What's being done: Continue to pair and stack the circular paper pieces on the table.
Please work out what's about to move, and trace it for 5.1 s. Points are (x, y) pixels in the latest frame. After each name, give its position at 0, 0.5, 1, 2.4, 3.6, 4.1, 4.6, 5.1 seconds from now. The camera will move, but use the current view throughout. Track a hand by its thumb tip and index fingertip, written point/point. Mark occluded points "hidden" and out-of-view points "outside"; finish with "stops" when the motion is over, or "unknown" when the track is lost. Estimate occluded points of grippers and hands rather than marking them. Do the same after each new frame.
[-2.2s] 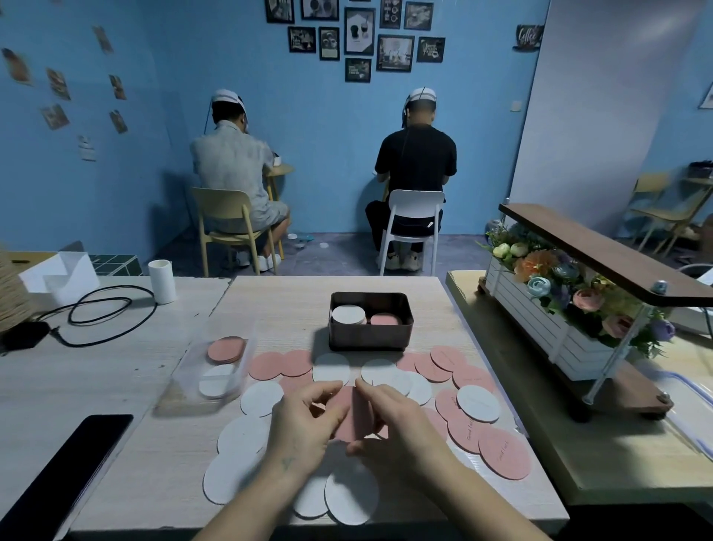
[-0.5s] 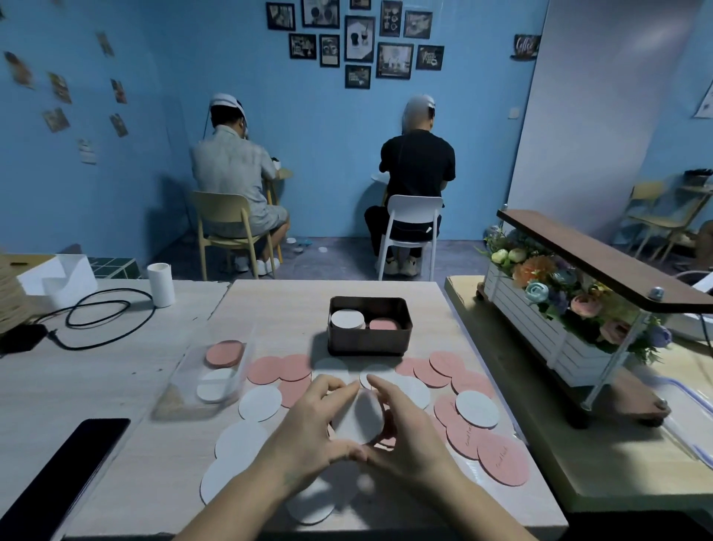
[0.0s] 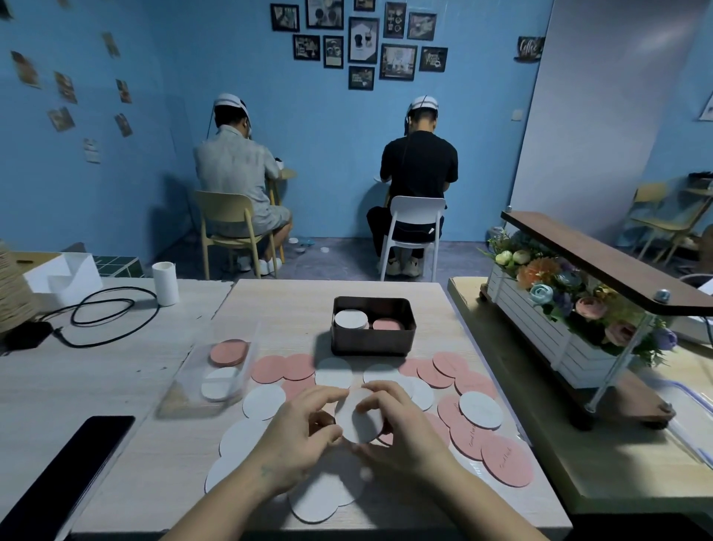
stack of pink and white paper circles: (360, 416) (360, 415) (359, 412) (370, 382) (399, 372) (362, 390) (381, 375) (383, 379)
white paper circle: (314, 495) (316, 493) (319, 436) (370, 381) (400, 371) hidden hidden hidden
pink paper circle: hidden hidden hidden hidden (363, 402) (359, 389) (381, 375) (384, 379)
white paper circle: hidden hidden hidden (369, 434) (369, 434) (369, 434) (369, 434) (355, 411)
left hand: (339, 431)/(351, 395) (340, 477)/(334, 439) (327, 466)/(332, 403) (357, 401)/(359, 374) (369, 423)/(356, 392) (361, 416)/(356, 371) (356, 407)/(349, 395) (359, 434)/(348, 401)
right hand: (349, 443)/(359, 412) (352, 444)/(367, 422) (350, 442)/(366, 420) (364, 409)/(372, 381) (388, 391)/(406, 378) (360, 413)/(362, 358) (377, 399)/(382, 372) (381, 403)/(385, 376)

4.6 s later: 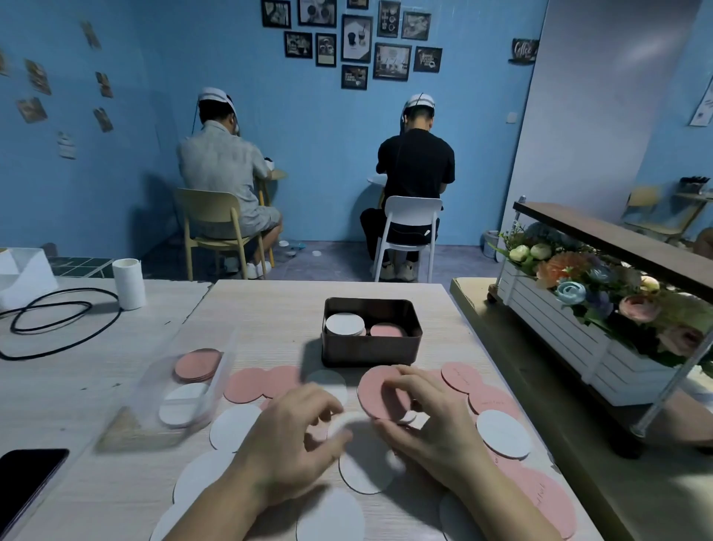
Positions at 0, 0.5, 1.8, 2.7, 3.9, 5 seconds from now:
stack of pink and white paper circles: (383, 393) (386, 398) (377, 388) (370, 413) (356, 423) (370, 413)
white paper circle: (369, 465) (351, 438) (376, 389) hidden hidden hidden
white paper circle: (351, 431) hidden (349, 432) (335, 412) (356, 423) (370, 413)
left hand: (352, 436)/(344, 419) (356, 471)/(342, 425) (355, 455)/(335, 418) (347, 437)/(329, 401) (342, 457)/(348, 406) (324, 418)/(311, 381)
right hand: (379, 423)/(384, 389) (384, 428)/(388, 393) (370, 419)/(372, 382) (361, 443)/(357, 406) (348, 460)/(363, 435) (369, 444)/(379, 428)

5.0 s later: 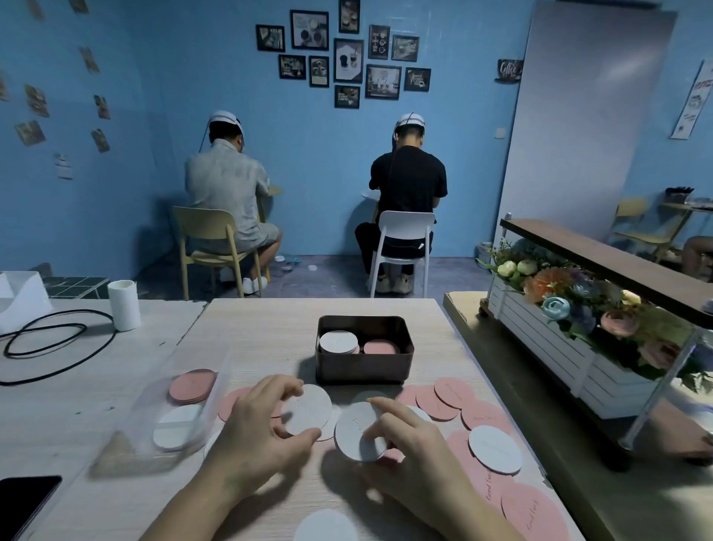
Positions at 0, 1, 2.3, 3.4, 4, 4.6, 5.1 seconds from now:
white paper circle: (306, 409) (361, 429) hidden hidden hidden hidden hidden
white paper circle: (321, 422) (321, 422) (351, 441) (354, 441) (364, 440) (365, 434) (369, 435)
pink paper circle: hidden (274, 432) (274, 432) (295, 455) (306, 441) (303, 485) (336, 431)
left hand: (316, 438)/(304, 402) (315, 431)/(307, 425) (356, 474)/(352, 408) (314, 462)/(299, 414) (320, 460)/(314, 406) (319, 504)/(305, 458) (335, 417)/(323, 399)
right hand: (361, 464)/(371, 448) (363, 463)/(367, 439) (360, 472)/(361, 440) (360, 464)/(370, 443) (362, 461)/(374, 443) (373, 456)/(379, 439) (362, 459)/(370, 433)

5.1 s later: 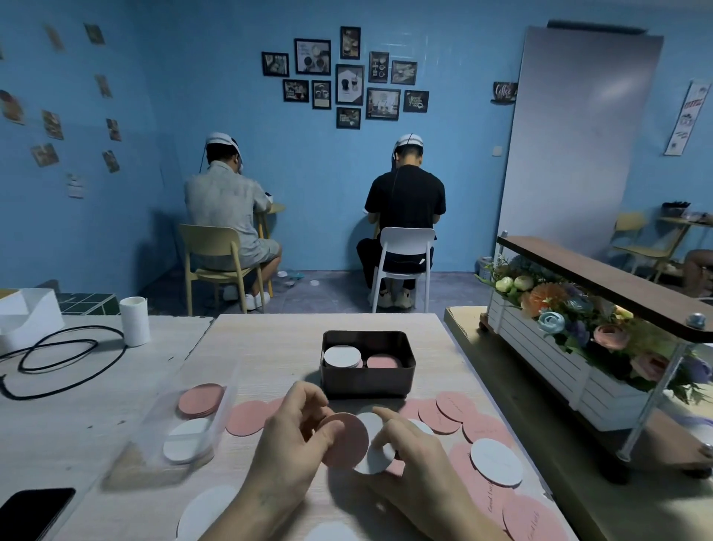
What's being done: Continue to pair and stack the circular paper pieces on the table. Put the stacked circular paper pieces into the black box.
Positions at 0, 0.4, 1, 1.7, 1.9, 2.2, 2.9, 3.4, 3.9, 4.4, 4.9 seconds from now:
stack of pink and white paper circles: (373, 443) (361, 447) (356, 449) (349, 447) (349, 443) (353, 438) (351, 444) (358, 398) (353, 324) (347, 343) (343, 346)
pink paper circle: (342, 441) (359, 452) (355, 448) (349, 447) (349, 443) (352, 440) hidden hidden hidden hidden hidden
white paper circle: (237, 459) (237, 459) (262, 456) (288, 453) (292, 453) (292, 443) (351, 443) (358, 396) (353, 321) (347, 340) (343, 345)
left hand: (340, 428)/(329, 411) (363, 435)/(349, 431) (347, 476)/(350, 426) (304, 472)/(293, 417) (307, 464)/(291, 420) (306, 461)/(291, 410) (360, 474)/(350, 415) (349, 428)/(345, 387) (343, 347)/(344, 320) (343, 352)/(342, 333) (337, 352)/(335, 342)
right hand: (367, 471)/(374, 445) (366, 477)/(369, 452) (363, 479)/(362, 442) (351, 467)/(365, 461) (353, 469)/(366, 459) (351, 466)/(371, 454) (357, 475)/(367, 450) (354, 429)/(367, 400) (357, 344)/(360, 323) (350, 357)/(348, 341) (359, 358)/(362, 348)

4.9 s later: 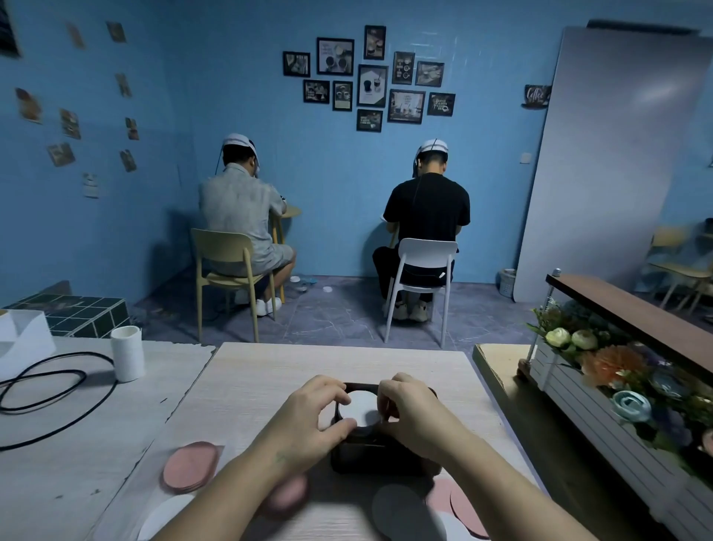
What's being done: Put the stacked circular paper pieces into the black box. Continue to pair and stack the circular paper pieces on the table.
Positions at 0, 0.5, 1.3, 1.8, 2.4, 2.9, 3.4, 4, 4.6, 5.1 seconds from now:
white paper circle: (419, 529) (419, 529) (414, 534) (414, 527) outside outside outside outside (442, 519) (440, 527)
white paper circle: outside outside outside outside outside outside outside outside (447, 524) (444, 532)
white paper circle: (399, 510) (399, 510) (399, 510) (399, 510) (399, 510) (399, 510) (399, 510) (399, 510) (399, 510) (346, 510)
left hand: (353, 421)/(351, 406) (349, 423)/(348, 409) outside outside outside outside outside outside outside outside
right hand: (379, 423)/(383, 412) (397, 422)/(381, 419) (428, 524)/(430, 519) outside/(426, 536) outside outside outside outside outside outside

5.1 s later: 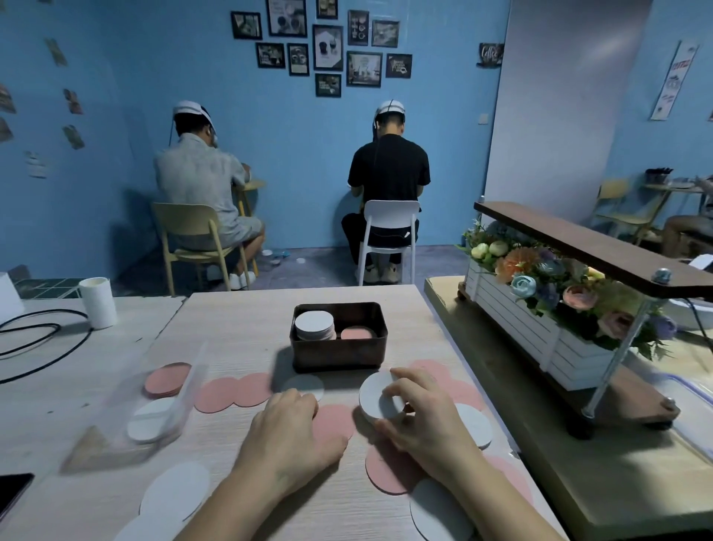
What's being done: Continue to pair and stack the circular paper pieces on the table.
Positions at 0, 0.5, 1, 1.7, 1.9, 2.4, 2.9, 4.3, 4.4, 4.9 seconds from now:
white paper circle: (381, 396) (353, 406) (322, 407) hidden hidden hidden hidden hidden hidden hidden
white paper circle: (382, 395) (355, 405) hidden hidden hidden hidden hidden hidden hidden hidden
pink paper circle: (333, 425) (299, 421) (311, 405) (317, 413) (335, 396) (342, 393) hidden hidden hidden hidden
white paper circle: (303, 388) (297, 387) (297, 387) (297, 387) (294, 390) (284, 400) (319, 407) (404, 370) (405, 370) (342, 395)
white paper circle: hidden hidden hidden hidden hidden hidden hidden (380, 407) (367, 406) (298, 398)
left hand: (345, 436)/(314, 424) (309, 444)/(288, 416) (319, 430)/(307, 394) (312, 426)/(308, 399) (300, 391)/(286, 368) (303, 407)/(273, 356) (329, 436)/(313, 377) (399, 415)/(365, 403) (385, 417)/(352, 402) (316, 415)/(304, 378)
right hand: (375, 421)/(385, 403) (349, 432)/(356, 408) (320, 434)/(318, 374) (317, 439)/(328, 422) (328, 421)/(344, 413) (334, 416)/(350, 406) (323, 438)/(331, 377) (399, 396)/(420, 385) (399, 398)/(420, 387) (338, 420)/(357, 407)

